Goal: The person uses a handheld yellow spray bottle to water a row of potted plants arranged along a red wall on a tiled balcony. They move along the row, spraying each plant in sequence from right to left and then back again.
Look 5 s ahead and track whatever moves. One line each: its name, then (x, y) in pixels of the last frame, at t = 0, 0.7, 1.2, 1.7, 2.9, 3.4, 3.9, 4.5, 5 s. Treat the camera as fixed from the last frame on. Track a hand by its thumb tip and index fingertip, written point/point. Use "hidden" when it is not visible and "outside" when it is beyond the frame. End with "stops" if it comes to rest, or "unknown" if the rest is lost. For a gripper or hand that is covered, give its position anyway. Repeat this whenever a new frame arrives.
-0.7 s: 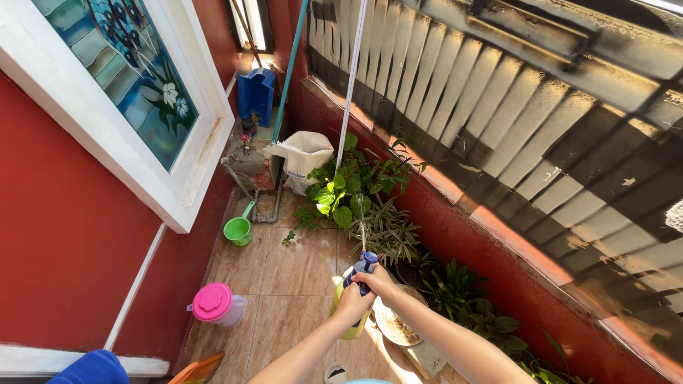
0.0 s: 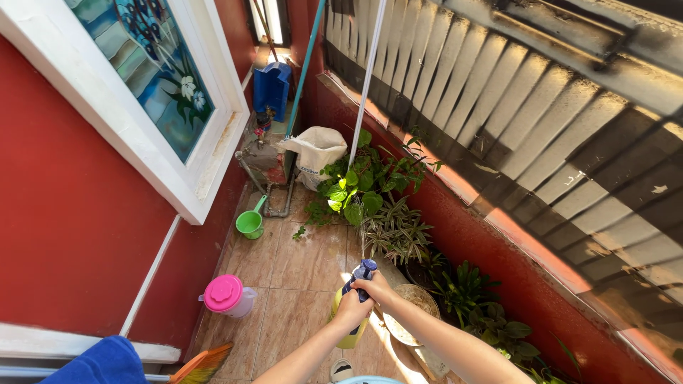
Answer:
yellow spray bottle with blue top: (353, 306) (354, 306) (351, 304) (350, 301) (363, 300) (364, 296) (366, 273) (358, 243) (359, 279)
left hand: (372, 299)/(368, 309) (373, 299)/(371, 307) (372, 295)/(367, 301) (370, 294)/(366, 303) (382, 294)/(380, 303) (383, 290)/(380, 297) (388, 270)/(380, 276) (379, 239)/(372, 248) (380, 272)/(373, 280)
right hand: (352, 284)/(358, 283) (354, 283)/(359, 280) (351, 281)/(355, 277) (350, 280)/(354, 277) (364, 278)/(368, 276) (365, 275)/(370, 273) (362, 256)/(369, 253) (356, 230)/(365, 229) (353, 260)/(360, 258)

